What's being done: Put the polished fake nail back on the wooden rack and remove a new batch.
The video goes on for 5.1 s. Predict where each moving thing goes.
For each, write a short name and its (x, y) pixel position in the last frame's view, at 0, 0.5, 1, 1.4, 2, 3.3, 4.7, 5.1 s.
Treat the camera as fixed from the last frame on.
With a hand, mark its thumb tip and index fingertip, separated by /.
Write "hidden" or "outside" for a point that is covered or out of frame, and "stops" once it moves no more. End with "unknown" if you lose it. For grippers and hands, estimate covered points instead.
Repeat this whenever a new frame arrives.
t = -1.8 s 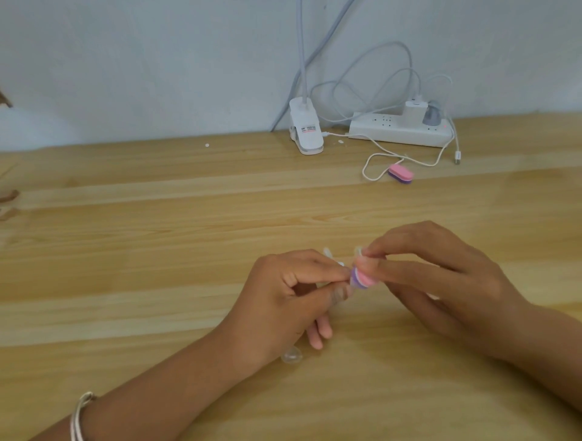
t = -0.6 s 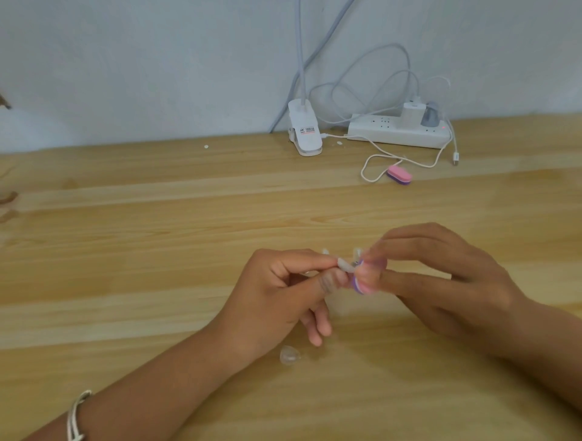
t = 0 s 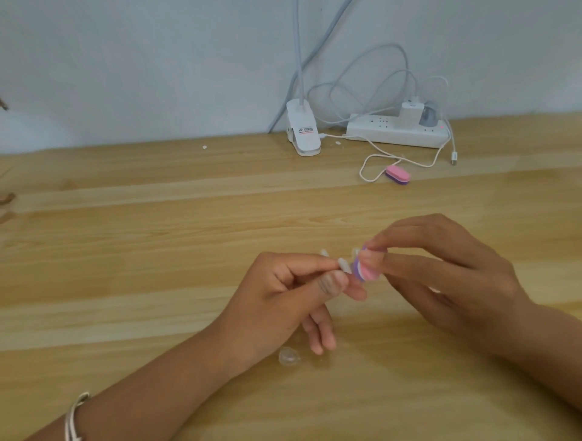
pink and purple nail buffer: (365, 266) (354, 286) (347, 308) (354, 289) (343, 306) (349, 292) (366, 261) (373, 247)
fake nail on metal stand: (345, 266) (342, 273) (339, 280) (339, 277) (334, 280) hidden (351, 282) (349, 273)
left hand: (343, 274)/(361, 280) (346, 281)/(347, 315) (336, 278)/(331, 315) (340, 279)/(326, 316) (338, 278)/(337, 317) (349, 284)/(355, 307) (351, 287)/(353, 313) (345, 280)/(352, 301)
right hand: (387, 253)/(366, 242) (379, 266)/(353, 256) (359, 288)/(343, 273) (369, 278)/(351, 267) (357, 288)/(342, 275) (379, 268)/(344, 265) (393, 244)/(367, 234) (404, 234)/(374, 225)

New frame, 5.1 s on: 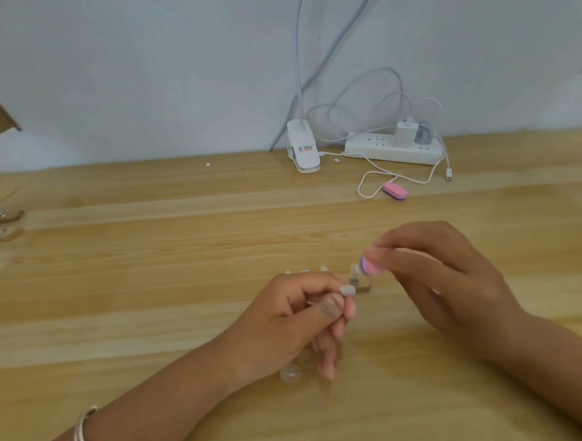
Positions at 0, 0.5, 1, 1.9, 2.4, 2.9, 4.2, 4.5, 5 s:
pink and purple nail buffer: (371, 264) (342, 314) hidden hidden hidden hidden hidden hidden hidden
pink and purple nail buffer: (395, 191) (395, 191) (395, 191) (395, 191) (395, 189) (337, 273) (342, 297) (392, 270) (384, 272)
fake nail on metal stand: (347, 290) hidden hidden (349, 289) (321, 260) hidden (335, 277) (339, 279) (352, 274)
left hand: (344, 297)/(351, 318) (353, 323)/(366, 324) (344, 305)/(361, 314) (339, 296)/(353, 296) (318, 272)/(327, 266) (326, 281)/(343, 286) (335, 287)/(347, 293) (336, 288)/(350, 294) (344, 285)/(356, 280)
right hand: (400, 251)/(371, 243) (365, 291)/(333, 289) (370, 295)/(343, 285) (323, 419)/(317, 406) (384, 190)/(390, 187) (353, 264)/(334, 254) (355, 280)/(335, 268) (391, 275)/(368, 256) (349, 279)/(341, 264)

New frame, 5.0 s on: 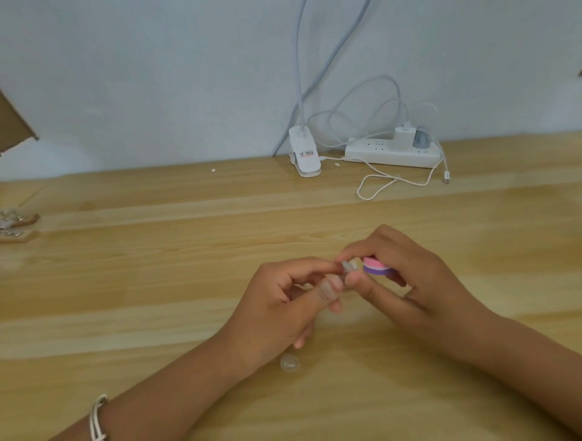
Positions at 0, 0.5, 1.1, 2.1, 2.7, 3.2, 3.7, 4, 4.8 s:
pink and purple nail buffer: (378, 266) (368, 259) (387, 258) (387, 257) (349, 266) (348, 266) (338, 286) (338, 284) (332, 294)
fake nail on metal stand: (348, 267) (339, 264) (334, 265) stops
fake nail on metal stand: (356, 264) (354, 267) (353, 271) (338, 271) (332, 272) (334, 272) (331, 269) stops
left hand: (340, 278)/(352, 274) (327, 286)/(315, 255) (322, 285)/(316, 271) (337, 272)/(345, 276) (330, 274)/(338, 274) (331, 275)/(341, 275) (325, 274)/(339, 272) (324, 273)/(336, 270) (329, 276)/(341, 273)
right hand: (345, 272)/(337, 259) (342, 271)/(332, 258) (353, 277)/(351, 265) (354, 274)/(340, 253) (353, 272)/(342, 256) (359, 264)/(343, 256) (354, 279)/(333, 267) (354, 277)/(335, 264) (351, 285)/(328, 277)

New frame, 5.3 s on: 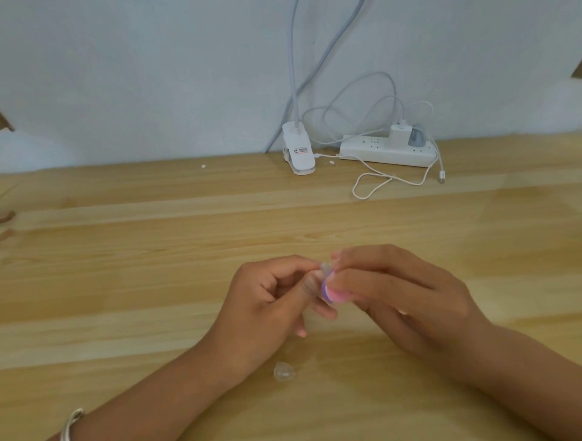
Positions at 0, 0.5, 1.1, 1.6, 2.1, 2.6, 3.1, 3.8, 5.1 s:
pink and purple nail buffer: (336, 289) (337, 284) (335, 287) (353, 265) (338, 284) (329, 298) (335, 293) (329, 298) (354, 261)
fake nail on metal stand: (326, 269) hidden hidden (335, 282) hidden hidden hidden hidden (338, 282)
left hand: (323, 270)/(336, 275) (325, 276)/(345, 294) (329, 280)/(343, 302) (329, 280)/(339, 307) (333, 285)/(339, 308) (340, 290)/(342, 312) (332, 286)/(335, 306) (329, 285)/(340, 286) (338, 278)/(343, 298)
right hand: (350, 280)/(326, 274) (355, 279)/(327, 269) (350, 285)/(335, 273) (361, 265)/(346, 253) (354, 274)/(339, 259) (348, 295)/(321, 283) (348, 294)/(335, 277) (352, 288)/(331, 276) (367, 260)/(350, 242)

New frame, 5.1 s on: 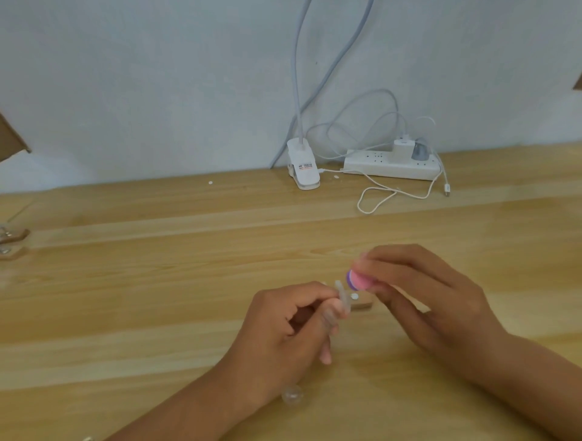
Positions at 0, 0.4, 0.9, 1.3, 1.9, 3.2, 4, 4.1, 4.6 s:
pink and purple nail buffer: (360, 279) (349, 304) (355, 292) (351, 303) (363, 280) (349, 301) (339, 325) (360, 282) (339, 326)
fake nail on metal stand: (345, 301) (342, 299) (339, 297) (341, 300) (342, 304) (332, 300) (332, 305) (335, 307) (333, 303)
left hand: (344, 298)/(350, 318) (337, 294)/(347, 312) (335, 295)/(347, 320) (341, 298)/(349, 323) (338, 299)/(343, 331) (335, 298)/(331, 331) (338, 305)/(337, 338) (336, 303)/(329, 333) (341, 308)/(340, 339)
right hand: (373, 278)/(356, 260) (363, 295)/(347, 275) (365, 286)/(352, 275) (366, 291)/(349, 281) (375, 274)/(356, 263) (368, 291)/(346, 280) (362, 308)/(338, 297) (375, 277)/(355, 270) (356, 311)/(329, 310)

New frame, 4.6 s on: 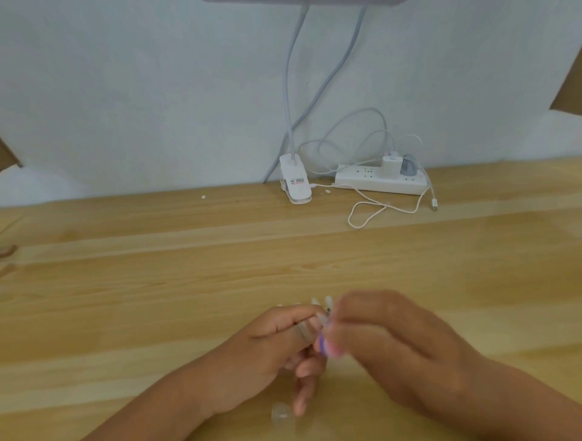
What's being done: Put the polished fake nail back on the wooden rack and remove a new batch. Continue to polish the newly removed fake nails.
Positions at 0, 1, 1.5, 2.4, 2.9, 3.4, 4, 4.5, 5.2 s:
pink and purple nail buffer: (328, 344) (353, 292) (321, 343) (352, 308) (358, 272) (359, 280) (360, 291) (360, 291) hidden
fake nail on metal stand: (328, 304) (328, 304) (328, 304) (328, 304) (328, 304) (328, 304) (328, 304) (372, 263) outside
fake nail on metal stand: (323, 320) (329, 322) (329, 323) (331, 327) (334, 329) (334, 329) (344, 304) (381, 269) outside
wooden nail rack: (339, 322) (339, 322) (339, 322) (339, 322) (339, 322) (339, 322) (318, 321) (348, 280) (574, 205)
left hand: (330, 326)/(330, 356) (329, 322)/(330, 350) (334, 342)/(340, 352) (333, 334)/(343, 343) (334, 334)/(342, 343) (334, 334)/(346, 343) (308, 311)/(310, 311) (314, 329)/(305, 275) (521, 233)/(527, 219)
right hand: (344, 328)/(318, 328) (360, 291)/(346, 276) (343, 326)/(317, 318) (362, 301)/(344, 291) (371, 274)/(356, 269) (331, 347)/(320, 308) (343, 317)/(335, 298) (380, 290)/(383, 278) (562, 217)/outside

